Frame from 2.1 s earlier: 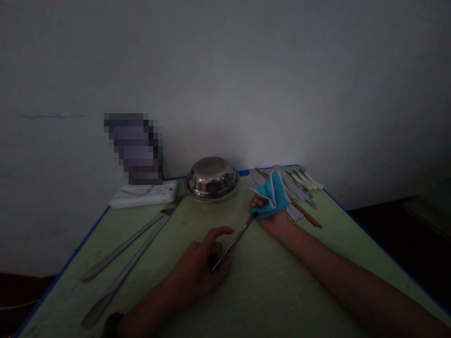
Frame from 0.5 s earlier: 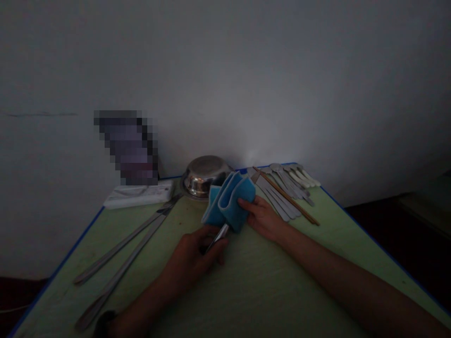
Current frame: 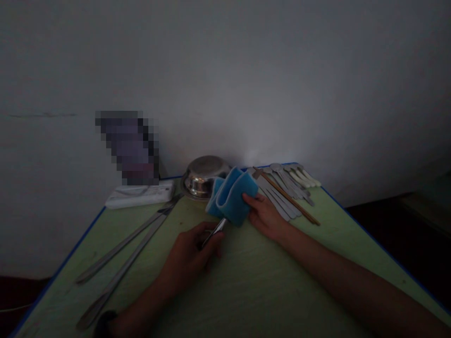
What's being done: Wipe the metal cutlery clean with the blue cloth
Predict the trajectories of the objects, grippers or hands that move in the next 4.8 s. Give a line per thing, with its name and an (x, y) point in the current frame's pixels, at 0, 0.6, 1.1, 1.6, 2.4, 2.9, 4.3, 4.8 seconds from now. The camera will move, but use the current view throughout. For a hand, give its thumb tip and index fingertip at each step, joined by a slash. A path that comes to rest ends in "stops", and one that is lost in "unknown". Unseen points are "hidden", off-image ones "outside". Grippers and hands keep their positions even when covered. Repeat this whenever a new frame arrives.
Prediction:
blue cloth: (233, 196) (244, 199) (256, 193) (244, 199) (252, 197) (240, 201) (209, 158) (222, 132)
steel table knife: (221, 226) (230, 227) (236, 232) (234, 232) (240, 234) (234, 234) (219, 208) (252, 109)
left hand: (224, 234)/(222, 233) (226, 242)/(227, 249) (227, 258)/(218, 271) (230, 251)/(224, 262) (234, 271)/(243, 266) (231, 257)/(241, 253) (225, 228)/(229, 236) (223, 153)/(219, 182)
right hand: (243, 195)/(240, 191) (249, 188)/(246, 188) (256, 182)/(255, 184) (250, 188)/(245, 191) (253, 183)/(248, 190) (245, 191)/(242, 192) (225, 134)/(216, 143) (244, 115)/(234, 117)

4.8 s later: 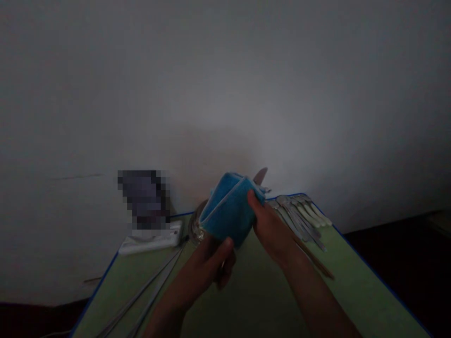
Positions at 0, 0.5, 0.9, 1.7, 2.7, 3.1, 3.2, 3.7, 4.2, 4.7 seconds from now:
blue cloth: (230, 208) (223, 205) (264, 202) (249, 212) (246, 207) (237, 213) (240, 211) (232, 215) (245, 198) (278, 206)
steel table knife: (258, 178) (249, 181) (232, 241) (224, 271) (221, 254) (209, 257) (213, 259) (208, 258) (224, 252) (234, 262)
left hand: (232, 235)/(228, 258) (220, 243)/(223, 259) (214, 281)/(221, 276) (200, 333)/(205, 318) (205, 292)/(207, 287) (193, 297)/(198, 296) (197, 304)/(203, 300) (196, 300)/(200, 303) (203, 305)/(206, 305) (205, 331)/(205, 333)
right hand: (250, 193)/(241, 188) (235, 199)/(230, 204) (266, 187)/(263, 192) (251, 208)/(245, 192) (256, 199)/(246, 188) (240, 209)/(236, 198) (243, 204)/(240, 195) (239, 225)/(234, 209) (258, 194)/(250, 188) (277, 185)/(279, 203)

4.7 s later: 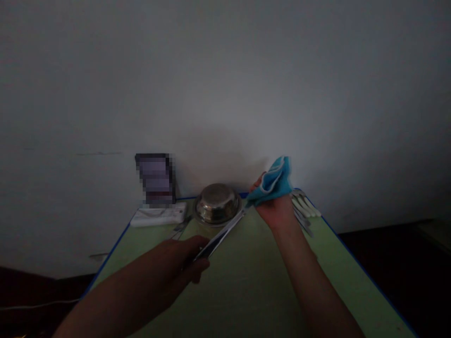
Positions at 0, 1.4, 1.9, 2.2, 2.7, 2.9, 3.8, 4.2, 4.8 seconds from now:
blue cloth: (272, 183) (262, 186) (243, 198) (235, 209) (230, 245) (258, 241) (252, 257) (259, 256) (244, 264)
steel table knife: (234, 222) (232, 218) (218, 230) (230, 202) (195, 207) (209, 213) (213, 237) (219, 238) (218, 235)
left hand: (211, 260)/(210, 266) (204, 256)/(196, 270) (224, 241)/(220, 249) (189, 217)/(194, 217) (188, 206)/(182, 212) (176, 212)/(176, 219) (196, 240)/(192, 269) (196, 241)/(191, 270) (215, 236)/(199, 265)
right hand: (273, 167)/(273, 179) (273, 165)/(264, 177) (236, 188)/(239, 202) (227, 194)/(225, 203) (225, 229)/(220, 238) (252, 226)/(249, 232) (242, 243)/(242, 253) (245, 244)/(249, 251) (229, 250)/(227, 258)

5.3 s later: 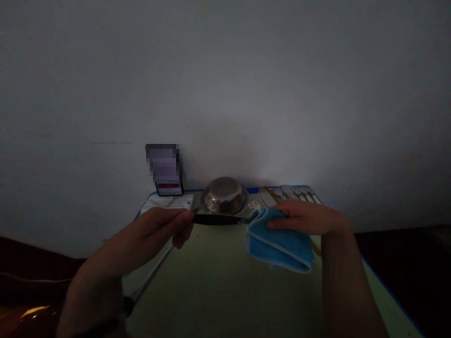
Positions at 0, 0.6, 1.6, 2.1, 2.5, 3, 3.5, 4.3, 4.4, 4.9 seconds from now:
blue cloth: (278, 242) (259, 249) (263, 234) (253, 237) (256, 229) (253, 228) (256, 242) (259, 239) (261, 237) (288, 214)
steel table knife: (233, 220) (224, 228) (229, 217) (224, 221) (223, 227) (222, 231) (225, 236) (231, 229) (233, 228) (278, 216)
left hand: (191, 216)/(180, 244) (217, 228)/(201, 254) (204, 214)/(194, 238) (210, 214)/(196, 241) (206, 219)/(192, 242) (207, 218)/(190, 243) (208, 218)/(194, 245) (218, 213)/(206, 230) (218, 213)/(207, 229) (224, 217)/(215, 230)
right hand: (268, 227)/(275, 235) (248, 234)/(253, 241) (259, 225)/(262, 228) (251, 228)/(250, 227) (256, 220)/(251, 217) (254, 218)/(245, 214) (245, 235)/(239, 228) (253, 243)/(241, 227) (257, 239)/(245, 224) (279, 206)/(278, 206)

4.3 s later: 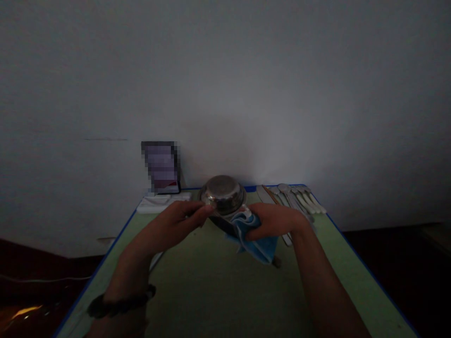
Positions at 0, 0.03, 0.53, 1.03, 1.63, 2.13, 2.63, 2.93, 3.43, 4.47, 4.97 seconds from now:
blue cloth: (254, 238) (256, 236) (283, 213) (281, 213) (278, 213) (280, 207) (294, 209) (299, 209) (289, 210) (241, 246) (243, 247)
steel table knife: (227, 227) (229, 226) (273, 215) (274, 220) (275, 225) (262, 202) stops
steel table knife: hidden hidden hidden hidden hidden hidden (159, 241) (159, 241) (159, 241) (177, 227) (179, 226)
left hand: (213, 212)/(201, 228) (213, 211)/(202, 228) (219, 216)/(211, 228) (222, 219)/(214, 230) (223, 220)/(213, 232) (219, 226)/(213, 236) (268, 238)/(262, 217) (275, 224)/(269, 208) (262, 236)/(265, 223) (174, 240)/(173, 231) (172, 240)/(171, 230)
right hand: (248, 241)/(237, 225) (252, 237)/(241, 222) (274, 205)/(274, 205) unknown

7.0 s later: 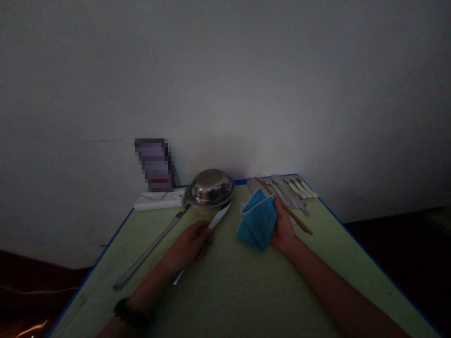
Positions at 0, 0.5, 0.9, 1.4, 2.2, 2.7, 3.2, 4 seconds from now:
blue cloth: (257, 221) (252, 231) (247, 226) (246, 232) (246, 201) (234, 221) (251, 208) (248, 220)
steel table knife: (206, 231) (214, 227) (212, 228) (213, 230) (216, 239) (218, 253) (219, 243) (225, 240)
left hand: (214, 231)/(214, 236) (216, 228)/(217, 232) (217, 230)/(219, 234) (218, 231)/(219, 234) (222, 238)/(224, 236) (229, 251)/(234, 246) (219, 239)/(228, 241) (228, 248)/(229, 247)
right hand: (273, 198)/(258, 204) (258, 225)/(255, 218) (252, 221)/(253, 214) (247, 228)/(248, 218) (256, 215)/(257, 215) (248, 218)/(247, 214) (264, 207)/(262, 207) (256, 215)/(251, 215)

